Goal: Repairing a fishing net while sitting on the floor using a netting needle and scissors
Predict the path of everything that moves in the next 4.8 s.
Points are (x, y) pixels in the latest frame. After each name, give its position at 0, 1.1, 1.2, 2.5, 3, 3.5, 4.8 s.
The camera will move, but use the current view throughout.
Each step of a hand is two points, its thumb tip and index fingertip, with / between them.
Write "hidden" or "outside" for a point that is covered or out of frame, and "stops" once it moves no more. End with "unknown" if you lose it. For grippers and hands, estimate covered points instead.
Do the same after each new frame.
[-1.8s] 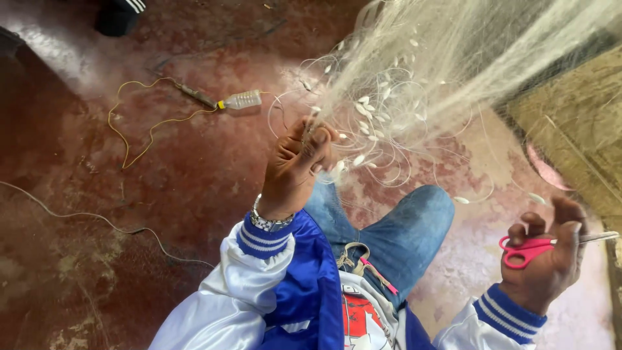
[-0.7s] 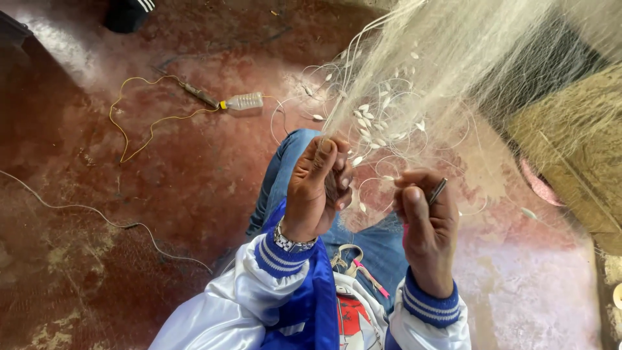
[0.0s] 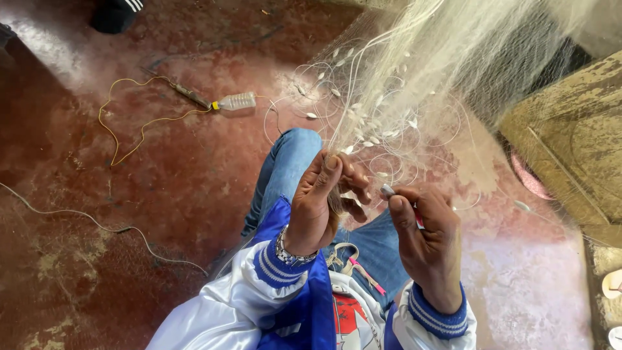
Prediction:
white fishing net with floats: (403, 78) (394, 79) (389, 80) (384, 78) (384, 74) (398, 52) (399, 44)
pink-handled scissors: (403, 207) (400, 206) (391, 196) (388, 219) (380, 196) (345, 175) (454, 252)
left hand: (335, 159)/(347, 174) (335, 162)/(346, 176) (333, 161)/(346, 177) (324, 151)/(338, 168) (324, 149)/(335, 167) (305, 159)/(318, 176) (307, 117)/(322, 127)
right hand: (396, 201)/(386, 198) (382, 200)/(374, 192) (385, 200)/(378, 190) (381, 205)/(374, 201) (380, 199)/(373, 195) (360, 152)/(350, 158) (496, 260)/(483, 255)

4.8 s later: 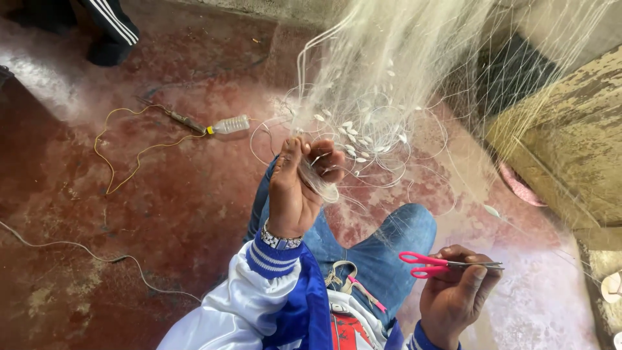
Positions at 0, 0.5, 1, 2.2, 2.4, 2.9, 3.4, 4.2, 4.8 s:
white fishing net with floats: (374, 73) (362, 73) (366, 72) (367, 84) (365, 86) (378, 95) (380, 97) (373, 97) (368, 97)
pink-handled scissors: (442, 263) (443, 265) (441, 266) (485, 258) (482, 270) (380, 245) stops
left hand: (294, 142)/(308, 150) (297, 138)/(310, 153) (298, 141)/(310, 156) (327, 193)/(327, 185) (325, 198)/(325, 192) (331, 208)/(329, 203) (333, 210)/(334, 204) (329, 208)/(329, 202) (329, 207)/(330, 199)
right hand: (482, 268)/(470, 265) (483, 271)/(471, 266) (479, 270)/(469, 266) (535, 271)/(527, 263) (525, 290)/(527, 271) (375, 230)/(374, 217) (374, 228)/(369, 218) (371, 226)/(364, 215) (372, 227)/(363, 218)

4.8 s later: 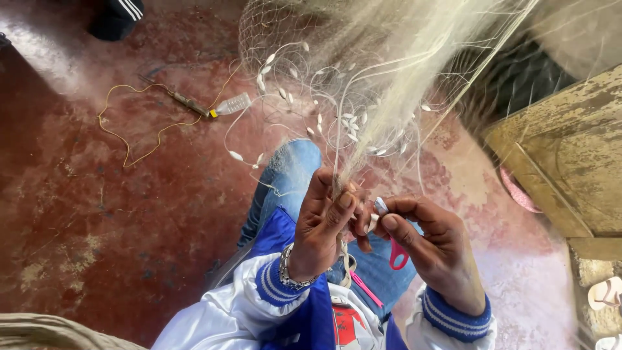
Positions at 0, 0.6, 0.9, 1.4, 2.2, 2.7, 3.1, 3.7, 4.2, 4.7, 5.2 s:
white fishing net with floats: (398, 87) (403, 86) (400, 87) (403, 87) (396, 87) (381, 79) (335, 25) (409, 31) outside (381, 26) (367, 33)
pink-handled scissors: (394, 238) (393, 237) (391, 234) (388, 235) (391, 237) (393, 235) (388, 196) (314, 168) (394, 237) (449, 279) (458, 289)
left hand: (350, 198)/(350, 191) (347, 198)/(348, 191) (348, 196)/(346, 191) (349, 197)/(349, 191) (348, 195)/(347, 193) (341, 192)/(343, 187) (242, 188)/(244, 183) (393, 339)/(385, 322) (192, 149)/(197, 146) (268, 134)/(271, 136) (281, 138)/(282, 137)
right hand: (390, 221)/(380, 212) (388, 219)/(381, 211) (389, 217)/(381, 208) (385, 219)/(382, 214) (387, 218)/(380, 212) (388, 215)/(379, 210) (399, 179)/(391, 172) (313, 106)/(279, 90) (399, 211)/(396, 217) (464, 263)/(457, 268) (481, 270)/(473, 284)

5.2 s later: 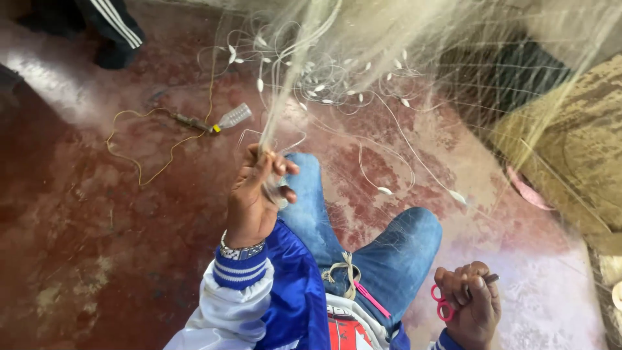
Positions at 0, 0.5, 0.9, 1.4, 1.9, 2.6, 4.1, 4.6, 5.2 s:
white fishing net with floats: (340, 53) (321, 61) (332, 65) (331, 60) (336, 55) (280, 138) (268, 102) (262, 130) (273, 135)
pink-handled scissors: (454, 297) (447, 300) (447, 303) (445, 304) (445, 302) hidden (374, 292) (374, 286) (372, 285)
left hand: (265, 158)/(266, 157) (274, 161)/(277, 165) (274, 161)/(278, 162) (272, 154)/(276, 156) (269, 152)/(272, 155) (276, 173)/(277, 177) (256, 160)/(259, 166) (255, 164)/(264, 169) (269, 166)/(275, 172)
right hand: (475, 277)/(470, 291) (474, 279)/(460, 284) (468, 279)/(455, 282) (461, 277)/(449, 279) (460, 276)/(448, 275) (402, 270)/(403, 261) (376, 311)/(378, 307) (378, 306)/(374, 300) (375, 310)/(375, 306)

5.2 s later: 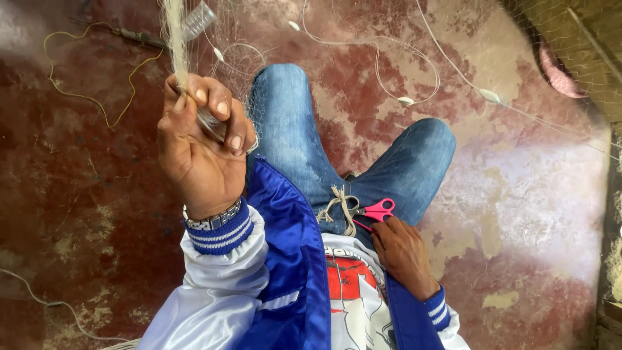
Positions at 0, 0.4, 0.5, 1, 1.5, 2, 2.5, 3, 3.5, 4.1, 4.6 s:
white fishing net with floats: (177, 39) outside outside outside outside outside outside outside outside outside outside
pink netting needle: (364, 226) (429, 225) (451, 192) outside (498, 147) (464, 168) (455, 171) (457, 168) (459, 167) (459, 173) (458, 173)
left hand: (186, 96)/(202, 104) (194, 126)/(203, 130) (214, 150)/(227, 157) (298, 286)/(307, 279) (128, 89)/(149, 105) (129, 93)/(146, 104) (135, 98)/(151, 102) (139, 93)/(165, 100) (126, 90)/(142, 97) (199, 84)/(179, 117) (199, 70)/(189, 102)
right hand: (374, 235)/(375, 231) (423, 235)/(421, 234) (447, 203)/(442, 200) outside (467, 128)/(474, 137) (432, 150)/(441, 157) (426, 154)/(437, 162) (430, 154)/(440, 159) (431, 151)/(442, 159) (433, 156)/(443, 163) (430, 157)/(440, 166)

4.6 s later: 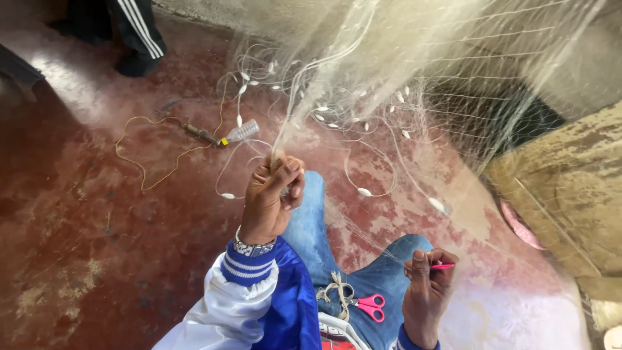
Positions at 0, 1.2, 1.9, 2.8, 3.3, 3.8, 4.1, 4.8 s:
white fishing net with floats: (360, 63) (400, 71) (389, 59) (391, 72) (390, 74) (406, 82) stops
pink netting needle: (441, 266) (449, 285) stops
left hand: (296, 164)/(283, 179) (373, 164)/(384, 165) (354, 151)/(354, 158) (388, 172)/(368, 157) (392, 163)/(370, 152) (396, 180)/(385, 162) (379, 179)/(374, 167) (385, 188)/(391, 192)
right hand: (421, 253)/(428, 261) (427, 270)/(436, 277) stops

